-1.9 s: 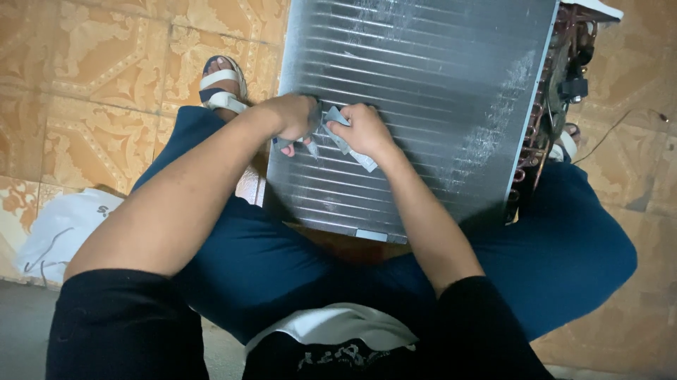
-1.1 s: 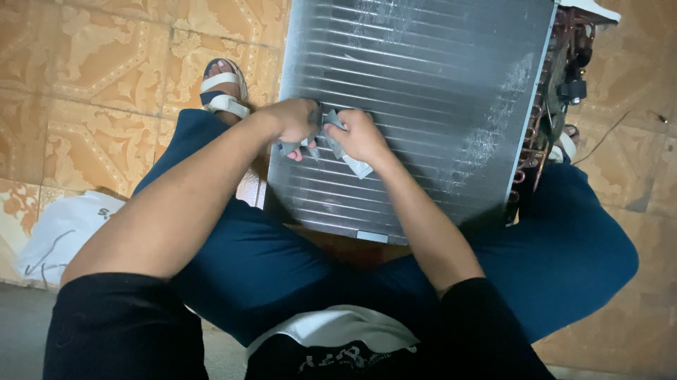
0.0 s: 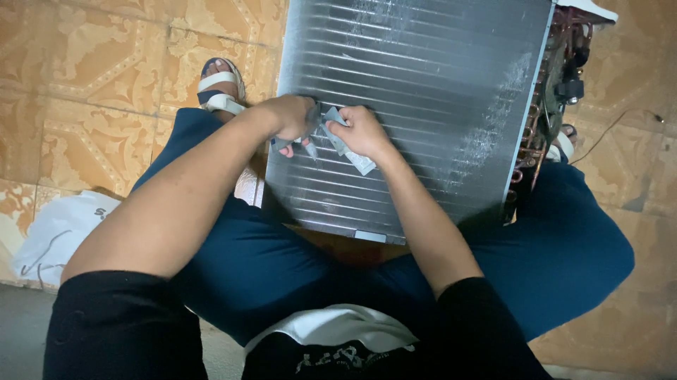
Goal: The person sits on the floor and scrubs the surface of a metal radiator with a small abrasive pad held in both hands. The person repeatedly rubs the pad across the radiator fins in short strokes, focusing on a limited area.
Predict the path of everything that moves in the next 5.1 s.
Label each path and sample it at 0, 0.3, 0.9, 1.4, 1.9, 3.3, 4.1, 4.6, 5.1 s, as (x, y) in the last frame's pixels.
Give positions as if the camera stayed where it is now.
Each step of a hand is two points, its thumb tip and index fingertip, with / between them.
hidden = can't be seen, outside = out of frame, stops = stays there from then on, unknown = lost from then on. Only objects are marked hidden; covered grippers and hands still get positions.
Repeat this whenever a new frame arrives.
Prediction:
left hand: (310, 138)/(313, 124) (309, 129)/(311, 122) (307, 127)/(311, 124) (305, 115)/(307, 105) (303, 123)/(305, 108) (307, 127)/(308, 111) (309, 127)/(309, 112) (309, 125)/(308, 114) (306, 121)/(305, 112)

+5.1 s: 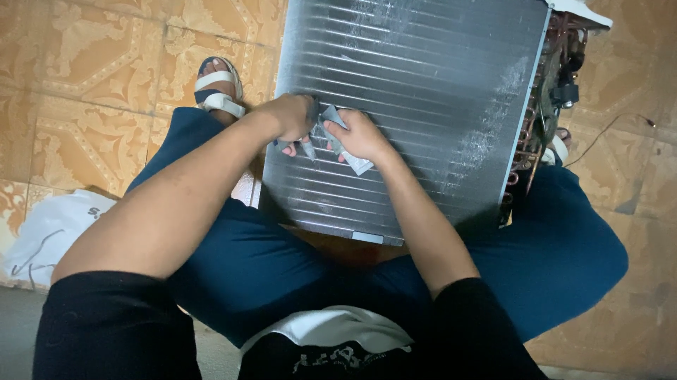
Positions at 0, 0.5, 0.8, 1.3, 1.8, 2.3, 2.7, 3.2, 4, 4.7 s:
dark grey scraper with pointed tool: (301, 135) (309, 145) (307, 143) (305, 117) (299, 128) (301, 133) (301, 138) (301, 137) (302, 137) (300, 120)
left hand: (305, 122)/(304, 112) (308, 129)/(309, 113) (312, 129)/(312, 114) (312, 110)/(320, 88) (307, 134)/(307, 116) (307, 125)/(309, 110) (306, 129)/(309, 112) (306, 127)/(309, 111) (306, 129)/(310, 115) (313, 108)/(319, 95)
right hand: (320, 129)/(332, 142) (321, 131)/(335, 143) (328, 127)/(330, 135) (329, 120)/(326, 126) (332, 123)/(331, 131) (330, 129)/(333, 139) (328, 133)/(334, 143) (332, 135)/(336, 143) (331, 135)/(336, 145) (334, 115)/(335, 124)

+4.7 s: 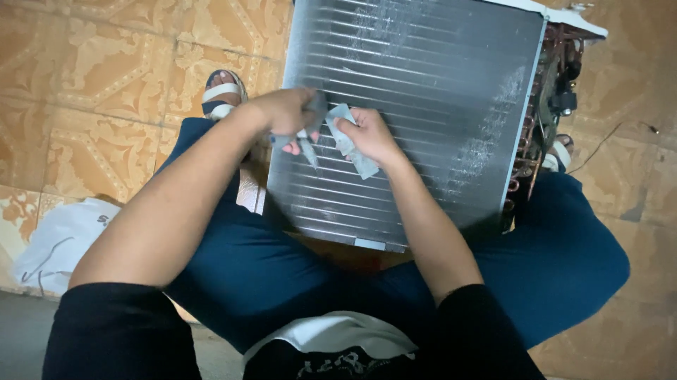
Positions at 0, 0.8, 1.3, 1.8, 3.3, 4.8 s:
dark grey scraper with pointed tool: (301, 127) (304, 144) stops
light grey rectangular scraper: (351, 144) (346, 156) stops
left hand: (314, 115)/(319, 102) (307, 137)/(313, 117) (310, 133)/(313, 118) (310, 134)/(313, 118) (306, 132)/(307, 115) (302, 138)/(310, 122)
right hand: (335, 122)/(336, 131) (331, 142)/(345, 149) (330, 139)/(343, 148) (330, 140)/(341, 149) (329, 137)/(341, 148) (327, 143)/(340, 153)

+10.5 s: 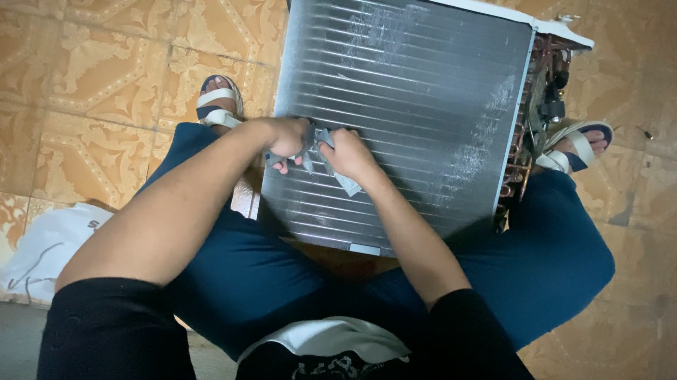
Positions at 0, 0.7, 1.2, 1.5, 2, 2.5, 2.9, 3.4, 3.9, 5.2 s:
dark grey scraper with pointed tool: (295, 155) (296, 155) (300, 158) (296, 141) (294, 156) (292, 159) (292, 159) (281, 169) (283, 175) (286, 188)
light grey rectangular scraper: (335, 167) (339, 165) (338, 167) (345, 154) (343, 163) (342, 164) (342, 164) (347, 167) (345, 191) (338, 193)
left hand: (295, 147)/(303, 127) (297, 147)/(303, 129) (303, 147)/(309, 133) (301, 131)/(306, 109) (291, 152)/(302, 125) (293, 151)/(302, 130) (296, 149)/(302, 133) (294, 169)/(304, 159) (301, 179)/(300, 179) (306, 179)/(303, 193)
right hand: (321, 148)/(333, 157) (325, 148)/(335, 159) (322, 152)/(335, 161) (330, 133)/(343, 146) (326, 148)/(339, 159) (321, 150)/(337, 161) (321, 151)/(333, 160) (331, 157)/(341, 165) (324, 181)/(337, 186) (322, 181)/(330, 181)

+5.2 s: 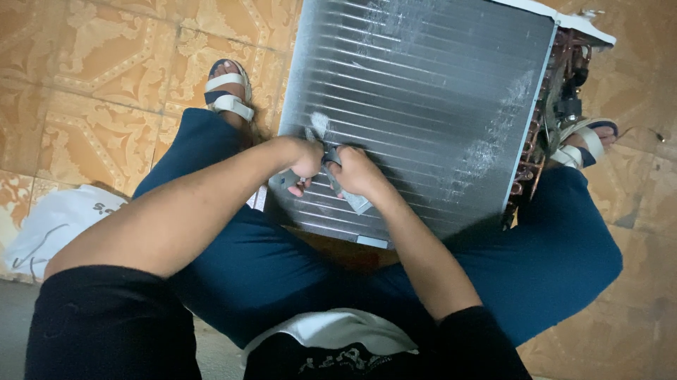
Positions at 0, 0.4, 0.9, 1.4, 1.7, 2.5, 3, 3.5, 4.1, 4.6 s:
dark grey scraper with pointed tool: (291, 178) (294, 177) (293, 175) (293, 175) (293, 176) (294, 177) (298, 155) (299, 145) (356, 139) hidden
light grey rectangular scraper: (344, 185) (345, 181) (349, 181) (349, 182) (349, 183) (348, 183) (355, 170) (364, 144) (471, 153) (512, 171)
left hand: (311, 170)/(307, 184) (312, 169)/(316, 172) (311, 166)/(306, 183) (309, 167)/(310, 171) (310, 167)/(314, 166) (313, 170)/(314, 175) (309, 149)/(311, 154) (313, 139)/(315, 126) (362, 145)/(367, 124) (411, 170)/(423, 153)
right hand: (328, 172)/(336, 172) (332, 164)/(335, 172) (329, 169)/(339, 176) (328, 171)/(337, 177) (327, 171)/(337, 178) (327, 169)/(337, 179) (334, 153)/(339, 159) (348, 141)/(357, 121) (469, 174)/(477, 152) (515, 177)/(516, 162)

